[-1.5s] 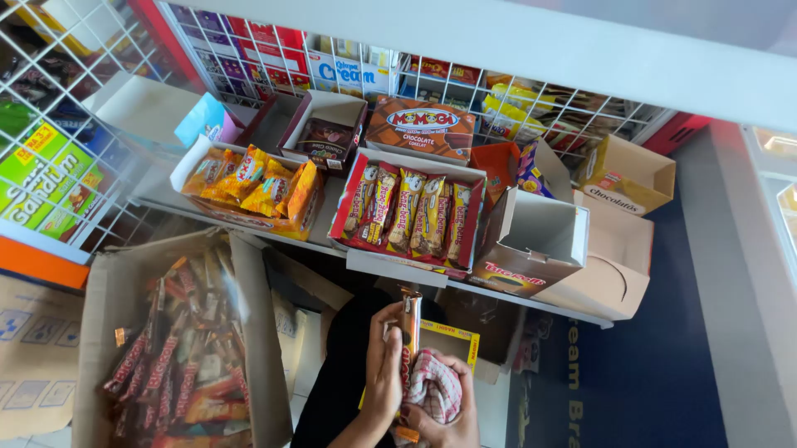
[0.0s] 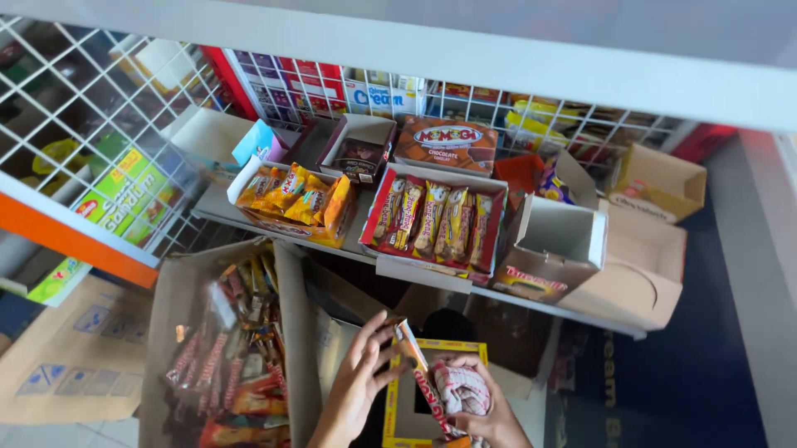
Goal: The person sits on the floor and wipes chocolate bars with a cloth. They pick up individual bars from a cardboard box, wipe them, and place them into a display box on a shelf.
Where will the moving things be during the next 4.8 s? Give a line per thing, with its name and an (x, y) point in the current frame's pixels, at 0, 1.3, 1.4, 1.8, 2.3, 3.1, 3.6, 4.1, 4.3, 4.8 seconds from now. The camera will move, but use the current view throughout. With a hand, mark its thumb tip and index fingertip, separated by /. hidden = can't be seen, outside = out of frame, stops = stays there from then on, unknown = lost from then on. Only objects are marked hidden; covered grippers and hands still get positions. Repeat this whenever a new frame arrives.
red and white checked cloth: (462, 391) (484, 369) (503, 373) (537, 392) (543, 390) hidden hidden (463, 374) (432, 356) (400, 386)
brown Big Rolls chocolate bar: (427, 383) (418, 326) (484, 281) (529, 224) hidden hidden hidden hidden hidden hidden
brown Big Rolls chocolate bar: hidden hidden hidden hidden hidden hidden hidden (223, 334) (251, 359) (386, 332)
left hand: (371, 339)/(384, 319) (344, 285)/(368, 273) (409, 228)/(425, 210) (527, 177)/(528, 169) (534, 219)/(526, 218) (366, 336)/(369, 324) (223, 340)/(214, 348) (231, 344)/(210, 335) (255, 337)/(252, 323) (374, 317)/(371, 298)
right hand: (453, 421)/(453, 364) (468, 374)/(483, 340) (493, 385)/(509, 351) (528, 398)/(547, 372) (531, 399)/(551, 368) unknown

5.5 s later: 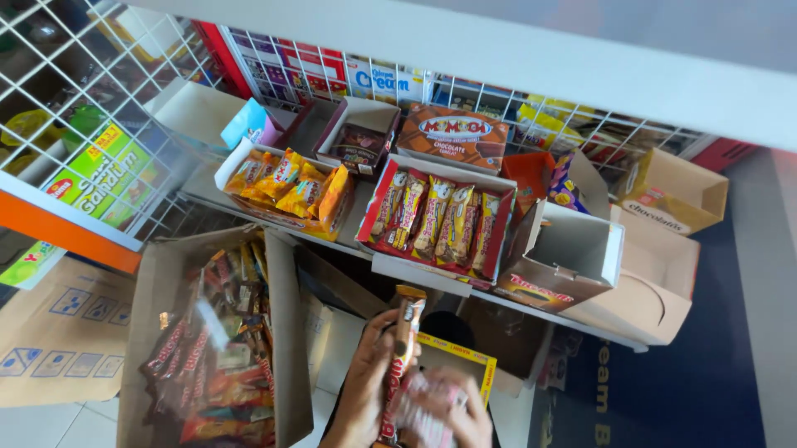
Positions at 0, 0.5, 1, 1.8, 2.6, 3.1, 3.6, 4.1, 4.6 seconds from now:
red and white checked cloth: (430, 408) (419, 432) (431, 371) (411, 410) (427, 445) (444, 395) (486, 358) (475, 385) (463, 415)
brown Big Rolls chocolate bar: (400, 363) (393, 363) (392, 385) (382, 353) (402, 381) (412, 396) (416, 397) (389, 399) (437, 412)
left hand: (388, 339)/(402, 316) (378, 336)/(381, 313) (372, 346)/(385, 331) (369, 339)/(379, 325) (389, 343)/(412, 338) (405, 355)/(432, 361) (412, 355)/(434, 349) (372, 350)/(389, 331) (437, 372)/(447, 346)
right hand: (415, 422)/(418, 395) outside/(406, 422) (418, 394)/(425, 349) (401, 434)/(403, 394) outside/(410, 431) (431, 409)/(439, 369) (459, 373)/(474, 338) outside/(397, 429) (449, 429)/(466, 395)

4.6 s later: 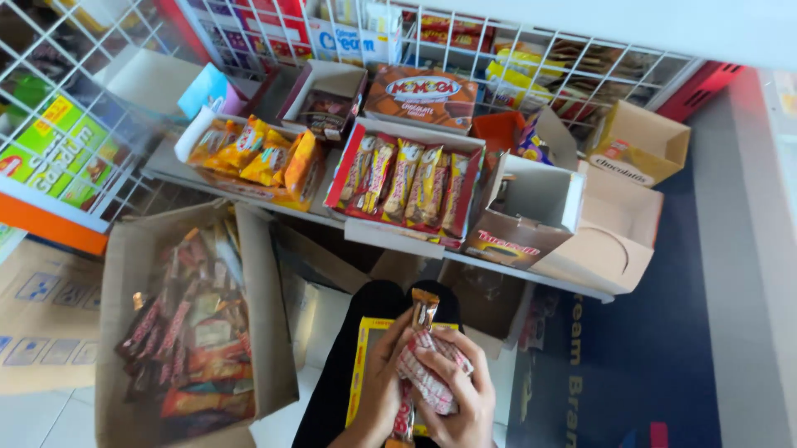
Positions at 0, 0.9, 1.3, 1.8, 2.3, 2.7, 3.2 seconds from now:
red and white checked cloth: (432, 370) (469, 337) (417, 363) (410, 378) (427, 355) (467, 312) (405, 369)
brown Big Rolls chocolate bar: (411, 371) (420, 377) (393, 337) (387, 328) (395, 331) (411, 338) (382, 330)
left hand: (409, 333)/(420, 309) (420, 353)/(426, 327) (394, 336)/(392, 300) (378, 302)/(382, 270) (384, 326)/(390, 292) (407, 350)/(412, 315) (363, 309)/(379, 283)
right hand: (419, 384)/(433, 350) (438, 344)/(470, 319) (417, 370)/(422, 353) (390, 387)/(399, 368) (404, 366)/(422, 341) (435, 328)/(461, 291) (395, 376)/(399, 349)

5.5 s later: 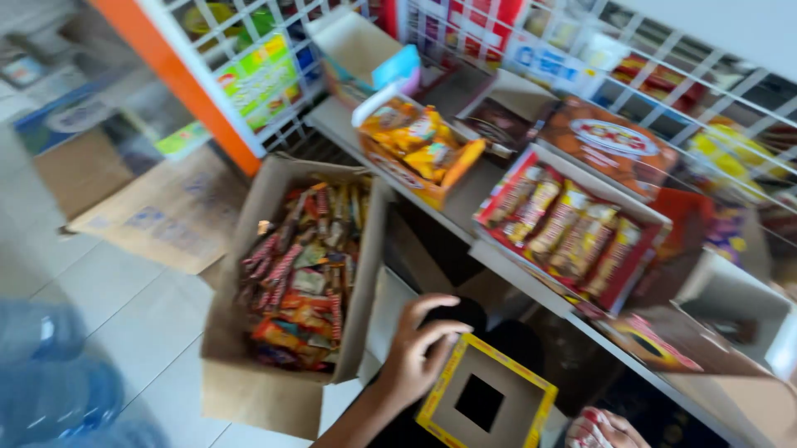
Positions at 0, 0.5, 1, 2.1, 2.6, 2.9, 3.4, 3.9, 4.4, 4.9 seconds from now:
red and white checked cloth: hidden hidden hidden (491, 362) (479, 383) (470, 376) (573, 362) (566, 363) (518, 401) (476, 425)
brown Big Rolls chocolate bar: hidden hidden (334, 296) (498, 319) (473, 320) (477, 320) (487, 365) (498, 358) (494, 365) (487, 347)
left hand: (452, 332)/(460, 324) (291, 248)/(290, 231) (333, 288)/(337, 262) (473, 331)/(492, 302) (464, 329)/(469, 293) (457, 325)/(470, 307) (480, 355)/(494, 329) (491, 358)/(508, 329) (492, 352)/(513, 329) (492, 341)/(503, 309)

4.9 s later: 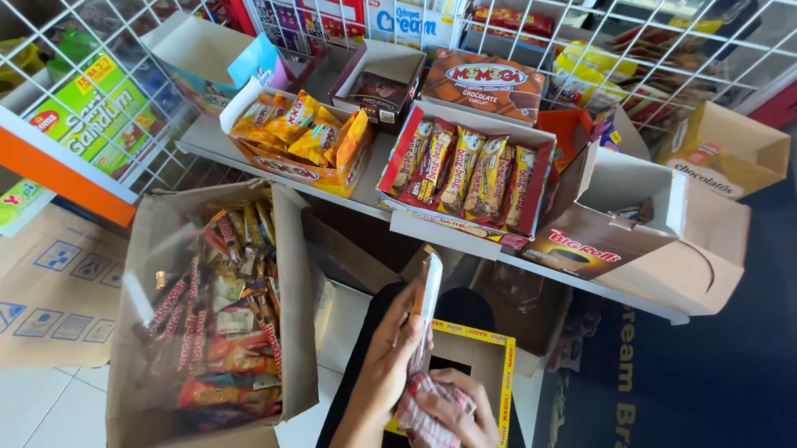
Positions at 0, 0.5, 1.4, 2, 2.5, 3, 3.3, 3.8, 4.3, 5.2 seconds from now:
red and white checked cloth: (435, 408) (451, 390) (471, 356) (511, 338) (513, 322) (491, 334) (391, 406) (433, 393) (452, 383) (499, 390)
brown Big Rolls chocolate bar: (421, 326) (417, 324) (432, 344) (425, 360) (431, 378) (422, 344) (368, 319) (409, 331) (426, 321) (546, 208)
left hand: (421, 318)/(428, 285) (407, 314)/(421, 289) (424, 323)/(441, 301) (432, 342)/(445, 320) (448, 371)/(459, 340) (421, 321)/(436, 299) (358, 294)/(376, 272) (396, 305)/(416, 286) (422, 317)/(435, 298) (547, 223)/(535, 179)
right hand: (414, 422)/(424, 390) (429, 410)/(442, 366) (449, 371)/(465, 332) (486, 352)/(506, 314) (492, 333)/(496, 311) (464, 348)/(495, 317) (375, 429)/(380, 393) (391, 428)/(422, 371) (427, 396)/(448, 358) (474, 398)/(492, 366)

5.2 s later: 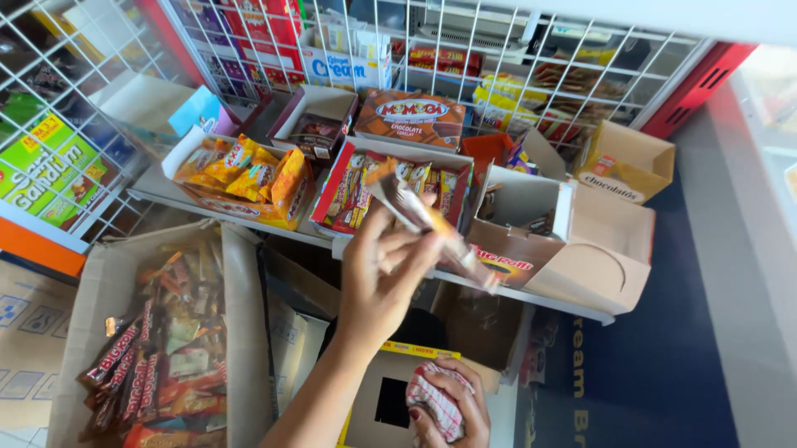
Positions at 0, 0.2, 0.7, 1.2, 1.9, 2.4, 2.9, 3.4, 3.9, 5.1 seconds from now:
red and white checked cloth: (437, 399) (461, 398) (509, 370) (498, 365) (316, 357) (369, 350) (279, 314) (369, 321) (389, 321) (368, 335)
brown Big Rolls chocolate bar: (432, 225) (502, 196) (494, 190) hidden hidden hidden hidden hidden hidden hidden
brown Big Rolls chocolate bar: hidden hidden hidden hidden hidden (168, 285) (284, 352) (336, 356) (358, 353) (343, 330)
left hand: (432, 238)/(423, 201) (498, 194)/(476, 146) (498, 202)/(498, 170) (462, 233)/(461, 203) (163, 324)/(147, 312) (195, 302)/(182, 295) (284, 380)/(287, 335) (319, 395)/(335, 334) (334, 367)/(358, 344) (324, 346)/(345, 312)
right hand: (414, 410)/(431, 377) (438, 401)/(456, 374) (484, 374)/(505, 353) (479, 365)/(496, 344) (302, 372)/(305, 333) (352, 363)/(360, 333) (262, 346)/(248, 315) (346, 349)/(347, 315) (366, 344)/(376, 307) (346, 364)/(341, 321)

